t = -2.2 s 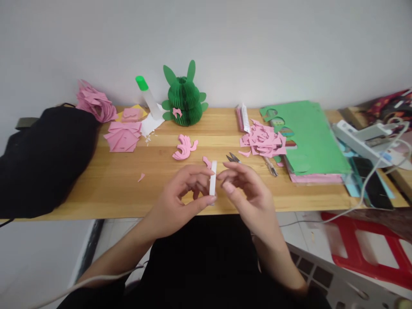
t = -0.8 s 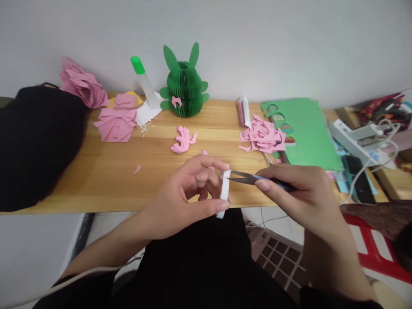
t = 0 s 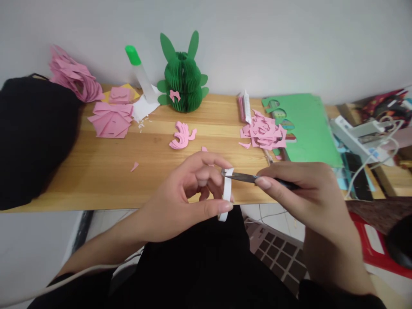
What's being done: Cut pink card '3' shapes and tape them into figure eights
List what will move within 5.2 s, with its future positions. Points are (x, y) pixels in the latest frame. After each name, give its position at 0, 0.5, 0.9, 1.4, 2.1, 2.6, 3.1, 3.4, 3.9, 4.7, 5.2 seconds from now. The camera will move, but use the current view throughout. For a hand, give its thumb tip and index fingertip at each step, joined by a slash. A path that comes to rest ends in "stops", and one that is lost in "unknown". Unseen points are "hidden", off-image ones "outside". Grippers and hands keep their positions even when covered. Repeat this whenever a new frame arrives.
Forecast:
roll of white tape: (226, 195) (225, 197) (226, 199) (225, 196) (114, 159) (117, 148) stops
blue-handled thread snips: (257, 179) (257, 180) (258, 183) (259, 181) (252, 170) (229, 157) (235, 157) (236, 159) (236, 163) (232, 178) (232, 174)
small piece of white tape: hidden hidden hidden (230, 172) (215, 165) (207, 162) (216, 164) (217, 167) (218, 173) (219, 146) (222, 152)
left hand: (234, 204)/(230, 171) (234, 206)/(230, 173) (235, 207)/(230, 173) (231, 208)/(229, 172) (135, 166)/(129, 150) (205, 161)/(206, 158) (211, 163)/(216, 161) (210, 166)/(214, 168) (216, 172)/(213, 179) (219, 148)/(216, 152) (221, 153)/(219, 158)
right hand: (252, 178)/(257, 189) (251, 180)/(257, 191) (251, 180)/(259, 194) (250, 179)/(259, 194) (252, 167)/(253, 184) (216, 163)/(213, 167) (215, 168)/(220, 173) (217, 170)/(221, 173) (216, 174)/(222, 179) (236, 173)/(221, 185) (236, 173)/(222, 187)

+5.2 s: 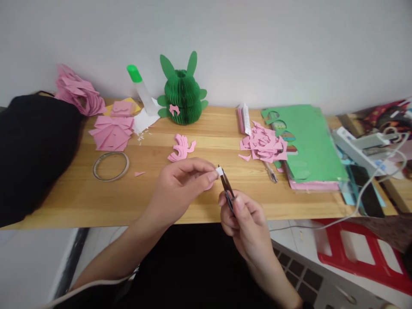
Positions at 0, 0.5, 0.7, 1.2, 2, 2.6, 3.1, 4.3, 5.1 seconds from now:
blue-handled thread snips: (230, 196) (231, 197) (231, 198) (230, 198) (231, 198) (231, 197) (230, 197) (234, 206) (240, 187)
small piece of white tape: (219, 172) (218, 175) (218, 175) (218, 175) (218, 175) (218, 174) (218, 174) (211, 174) (193, 151)
left hand: (218, 174)/(216, 178) (216, 176)/(216, 180) (217, 179)/(216, 183) (217, 178)/(217, 180) (217, 178)/(217, 178) (219, 177)/(216, 178) (218, 177)/(215, 179) (216, 176)/(210, 177) (199, 176)/(194, 157)
right hand: (233, 195)/(220, 208) (235, 197)/(223, 211) (236, 197)/(222, 211) (236, 197)/(222, 214) (236, 197)/(223, 214) (237, 196)/(224, 215) (236, 197)/(224, 216) (243, 203)/(228, 221) (232, 193)/(236, 197)

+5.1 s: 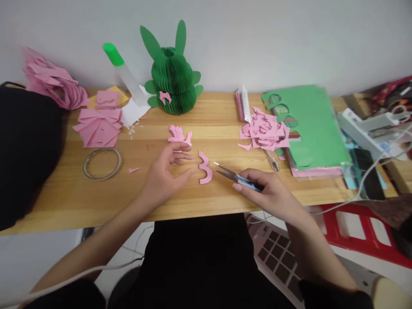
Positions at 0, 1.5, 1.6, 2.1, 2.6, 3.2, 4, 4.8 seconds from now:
blue-handled thread snips: (241, 179) (229, 168) (225, 162) (220, 158) stops
thin sliver of white tape: (216, 163) (205, 165) (201, 160) stops
left hand: (197, 170)/(190, 150) (187, 188)/(195, 174) (189, 188)/(197, 180) (195, 180)/(200, 177) (194, 179)/(201, 176) (196, 180)/(202, 176) stops
right hand: (233, 186)/(237, 189) (225, 168)/(230, 173) (221, 163)/(226, 167) (217, 156)/(221, 158) stops

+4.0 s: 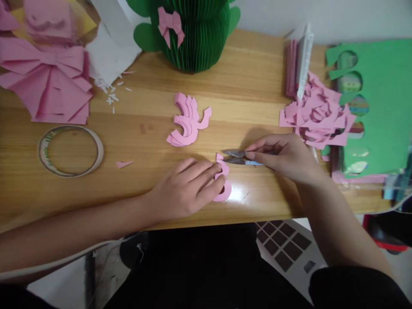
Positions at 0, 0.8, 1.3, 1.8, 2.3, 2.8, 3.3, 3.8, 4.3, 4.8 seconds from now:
blue-handled thread snips: (247, 158) (247, 157) (248, 156) (248, 156) (247, 156) (273, 156) (232, 177) (229, 178) (284, 195) (305, 275)
small piece of white tape: hidden hidden hidden hidden hidden hidden hidden hidden (251, 200) (302, 257)
left hand: (217, 185)/(221, 178) (216, 184)/(223, 176) (215, 182)/(222, 175) (213, 178)/(217, 175) (215, 179)/(219, 173) (213, 182)/(217, 174) (220, 200)/(222, 194) (217, 202)/(224, 195) (228, 224)/(248, 206) (296, 261)/(295, 271)
right hand: (244, 156)/(245, 153) (245, 155)/(246, 152) (244, 155)/(246, 152) (244, 154)/(245, 152) (244, 154)/(246, 151) (253, 158)/(260, 169) (232, 175)/(217, 157) (228, 178)/(218, 162) (261, 198)/(255, 198) (334, 287)/(275, 273)

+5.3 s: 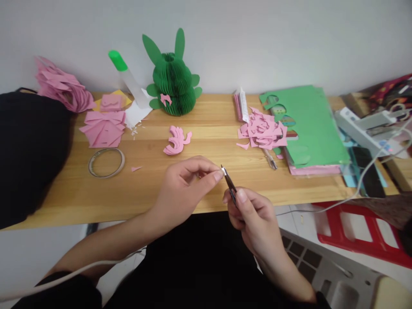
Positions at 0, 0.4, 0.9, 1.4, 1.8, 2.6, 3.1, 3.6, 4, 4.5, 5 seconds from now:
blue-handled thread snips: (234, 192) (234, 192) (233, 193) (232, 196) (238, 202) (239, 206) (239, 208) (240, 209) (240, 211) (238, 213) (240, 208)
small piece of white tape: (223, 172) (223, 172) (221, 173) (220, 180) (207, 159) (223, 176) (234, 179) (237, 180) (239, 181) (231, 170) (213, 148)
thin sliver of white tape: hidden hidden hidden hidden (218, 183) (215, 190) (215, 192) (214, 195) (213, 193) (211, 191) (208, 189)
left hand: (221, 174)/(222, 179) (222, 173)/(221, 179) (223, 176)/(220, 183) (220, 180)/(218, 185) (204, 177)/(207, 164) (212, 189)/(227, 181) (220, 197)/(235, 185) (217, 202)/(241, 188) (220, 200)/(240, 184) (208, 206)/(233, 172) (209, 189)/(217, 152)
right hand: (237, 190)/(224, 205) (236, 188)/(226, 206) (234, 190)/(229, 210) (233, 194)/(228, 210) (229, 206)/(232, 209) (232, 210)/(236, 212) (233, 213)/(240, 212) (234, 214)/(242, 215) (236, 217)/(243, 217) (234, 218)/(247, 224) (232, 216)/(243, 215)

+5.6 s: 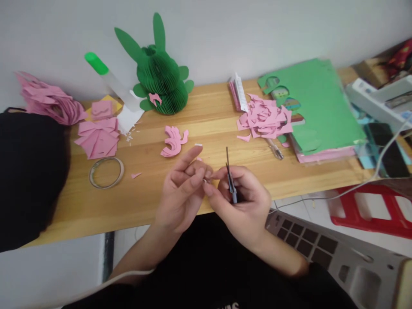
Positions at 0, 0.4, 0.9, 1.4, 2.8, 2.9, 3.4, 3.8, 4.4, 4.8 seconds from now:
blue-handled thread snips: (232, 184) (233, 185) (232, 180) (225, 166) (213, 168) (214, 168) (213, 167) (214, 167) (223, 164) (210, 168)
small piece of white tape: (198, 145) (198, 145) (196, 146) (181, 158) hidden hidden hidden hidden (192, 175) (193, 174)
thin sliver of white tape: (205, 180) (207, 177) (207, 175) (206, 174) (200, 174) (200, 174) hidden hidden hidden hidden
left hand: (206, 174)/(202, 151) (205, 177)/(204, 151) (204, 173)/(199, 150) (188, 176)/(183, 162) (197, 206)/(202, 193) (198, 206)/(202, 192) (199, 208)/(204, 190) (200, 208)/(203, 189) (182, 184)/(195, 177) (176, 186)/(195, 178)
right hand: (207, 188)/(217, 180) (207, 187)/(215, 179) (208, 181)/(212, 180) (207, 175)/(214, 180) (204, 175)/(208, 179) (204, 175)/(208, 179) (204, 177)/(208, 179) (204, 175)/(209, 174) (208, 171)/(213, 172) (190, 176)/(199, 178)

